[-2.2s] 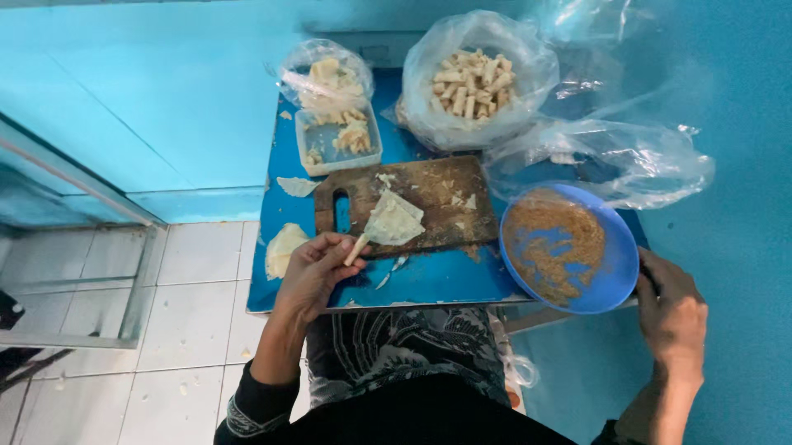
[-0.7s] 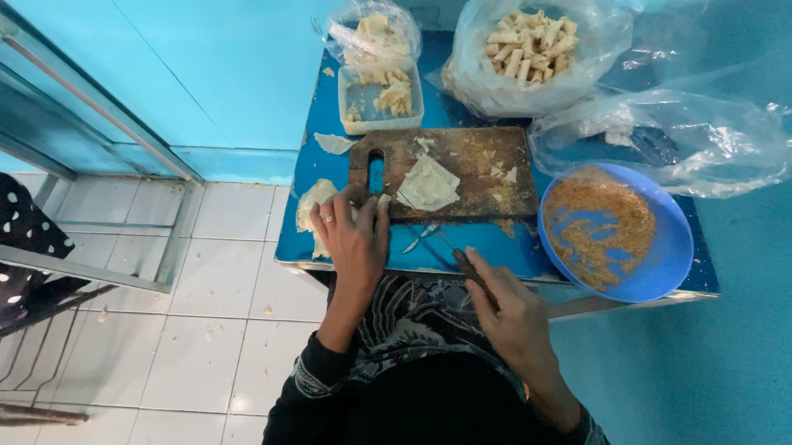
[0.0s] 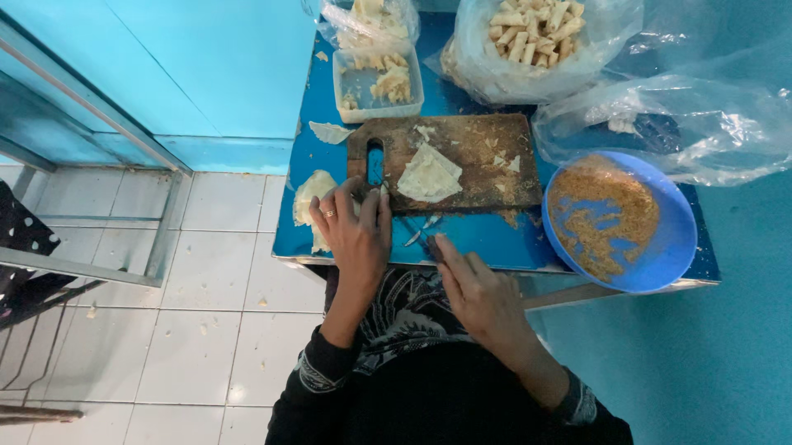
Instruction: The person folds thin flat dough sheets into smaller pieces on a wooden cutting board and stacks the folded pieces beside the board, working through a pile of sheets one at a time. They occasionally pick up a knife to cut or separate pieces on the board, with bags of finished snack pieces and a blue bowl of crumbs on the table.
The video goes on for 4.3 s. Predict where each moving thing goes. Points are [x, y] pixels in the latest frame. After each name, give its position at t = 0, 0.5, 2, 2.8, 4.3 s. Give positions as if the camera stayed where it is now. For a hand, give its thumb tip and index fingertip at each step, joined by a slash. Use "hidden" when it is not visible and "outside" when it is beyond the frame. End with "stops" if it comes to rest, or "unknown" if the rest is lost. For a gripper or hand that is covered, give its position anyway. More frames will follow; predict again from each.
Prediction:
dark-handled knife: [428, 244] [486, 254] [699, 229] stops
small rolled dough stick: [384, 193] [370, 194] [459, 271] hidden hidden
left hand: [383, 197]/[374, 191] [369, 197]/[361, 193] [457, 280]/[456, 228] [394, 202]/[382, 192] [390, 204]/[392, 185]
right hand: [440, 273]/[439, 236] [514, 285]/[510, 253] [487, 302]/[490, 262] [574, 71]/[553, 21] [553, 221]/[566, 204]

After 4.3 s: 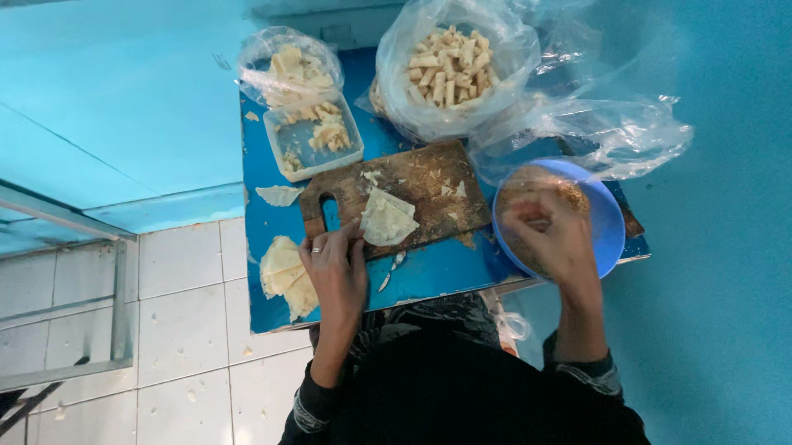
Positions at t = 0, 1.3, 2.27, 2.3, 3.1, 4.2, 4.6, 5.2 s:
left hand: [359, 241]/[357, 224] [383, 230]/[378, 209] [383, 229]/[378, 224] [384, 227]/[377, 223] [389, 233]/[381, 231] [387, 233]/[362, 217] [385, 233]/[354, 226] [393, 235]/[383, 217]
right hand: [509, 222]/[517, 204] [414, 221]/[416, 212] [398, 221]/[397, 213] [398, 221]/[397, 213] [401, 225]/[403, 215] [381, 195]/[393, 179] [389, 205]/[396, 193] [405, 223]/[401, 204]

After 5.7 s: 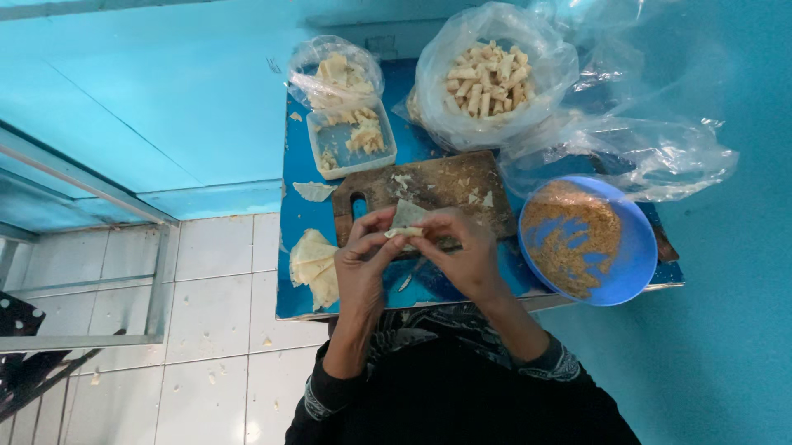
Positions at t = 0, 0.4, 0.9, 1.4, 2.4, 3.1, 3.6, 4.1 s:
dark-handled knife: [662, 241] [662, 241] [662, 241] [651, 243] [447, 275] [425, 275] [466, 274] [469, 271]
thin dough sheet piece: [406, 226] [411, 227] [377, 240] [371, 233] [374, 243] [374, 246] [374, 242] [376, 239]
left hand: [402, 244]/[401, 239] [402, 244]/[391, 223] [385, 246]/[374, 228] [370, 241]/[363, 237] [373, 253]/[368, 243] [373, 254]/[368, 247] [375, 253]/[367, 227] [374, 252]/[370, 228]
right hand: [414, 239]/[422, 219] [420, 237]/[432, 218] [540, 253]/[556, 240] [644, 252]/[648, 221] [475, 308]/[471, 274] [454, 308]/[444, 272] [493, 309]/[489, 273] [494, 307]/[491, 274]

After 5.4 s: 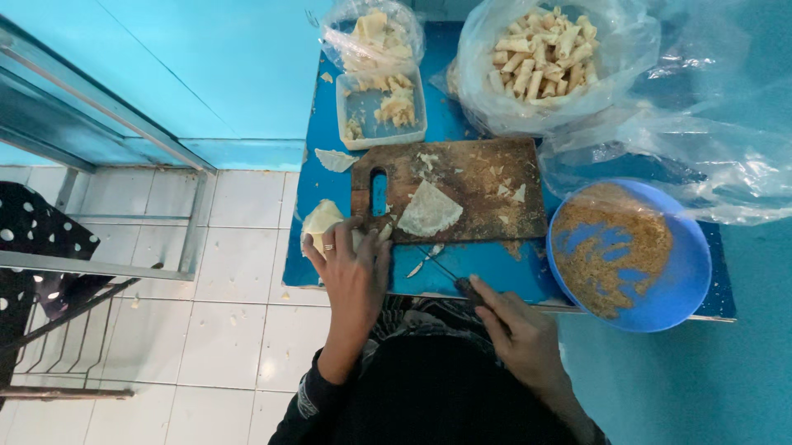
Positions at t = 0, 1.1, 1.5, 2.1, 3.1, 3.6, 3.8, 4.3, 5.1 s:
dark-handled knife: [453, 277] [622, 344] [708, 314] [703, 276] [711, 287] stops
thin dough sheet piece: [385, 232] [396, 243] [389, 238] [510, 53] hidden hidden hidden hidden hidden
left hand: [387, 242]/[377, 233] [393, 254]/[392, 239] [388, 251]/[384, 229] [511, 67]/[506, 48] [404, 219]/[389, 214] [397, 224]/[390, 219] [400, 222]/[392, 217] [396, 224]/[393, 209] [412, 222]/[411, 209]
right hand: [477, 312]/[475, 275] [629, 362]/[666, 334] [698, 348]/[726, 340] [712, 274]/[740, 252] [633, 259]/[644, 235] [595, 285]/[619, 245] [587, 279]/[598, 257] [470, 231]/[476, 211] [449, 219]/[455, 212]

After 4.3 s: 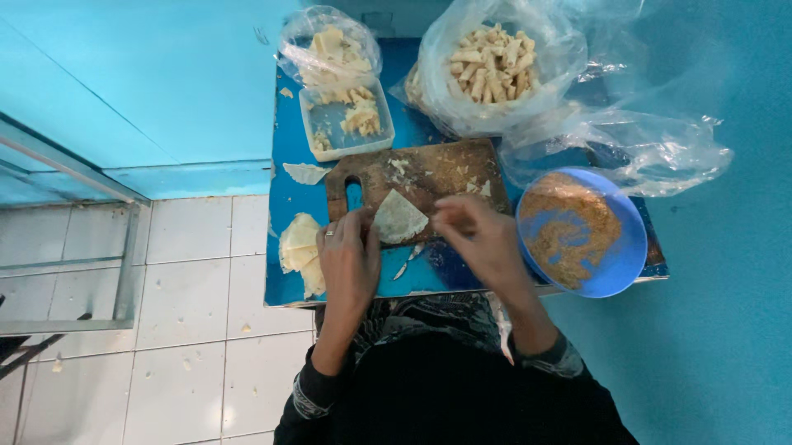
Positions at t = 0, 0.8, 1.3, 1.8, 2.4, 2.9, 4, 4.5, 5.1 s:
left hand: [373, 229]/[369, 214] [388, 226]/[386, 213] [392, 227]/[388, 220] [386, 230]/[387, 227] [393, 237]/[388, 232] [392, 214]/[381, 210] [393, 229]/[390, 228] stops
right hand: [443, 228]/[446, 209] [422, 219]/[427, 213] [420, 218]/[427, 204] [413, 251]/[408, 222] [414, 243]/[407, 213] [405, 215]/[406, 206] [405, 236]/[409, 225] [403, 216]/[381, 195] [422, 219]/[403, 198]

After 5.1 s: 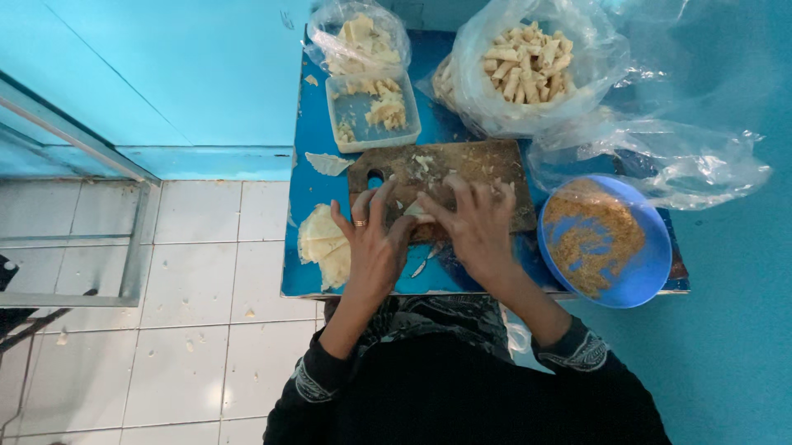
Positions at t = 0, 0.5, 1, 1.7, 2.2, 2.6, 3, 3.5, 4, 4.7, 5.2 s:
thin dough sheet piece: [418, 213] [423, 212] [421, 210] [417, 200] [416, 210] [418, 208] [412, 219] [434, 180] hidden hidden hidden
pile of pale dough sheets: [323, 244] [323, 244] [323, 244] [323, 244] [323, 244] [323, 244] [323, 244] [332, 244] [335, 244] [338, 241] [329, 220]
thin dough sheet piece: hidden hidden hidden hidden hidden hidden hidden hidden hidden [341, 232] [393, 217]
left hand: [409, 226]/[407, 222] [414, 229]/[413, 213] [413, 227]/[411, 220] [370, 227]/[362, 200] [365, 240]/[362, 218] [376, 241]/[372, 220] [404, 233]/[407, 219] [334, 242]/[330, 224] [317, 250]/[312, 235] [338, 262]/[324, 250] [382, 216]/[369, 188]
right hand: [439, 217]/[421, 195] [429, 232]/[430, 221] [427, 224]/[429, 215] [424, 179]/[427, 178] [421, 214]/[427, 210] [427, 210]/[431, 203] [432, 224]/[424, 217] [443, 190]/[445, 173] [614, 91]/[646, 64] [342, 224]/[348, 211] [398, 212]/[389, 203]

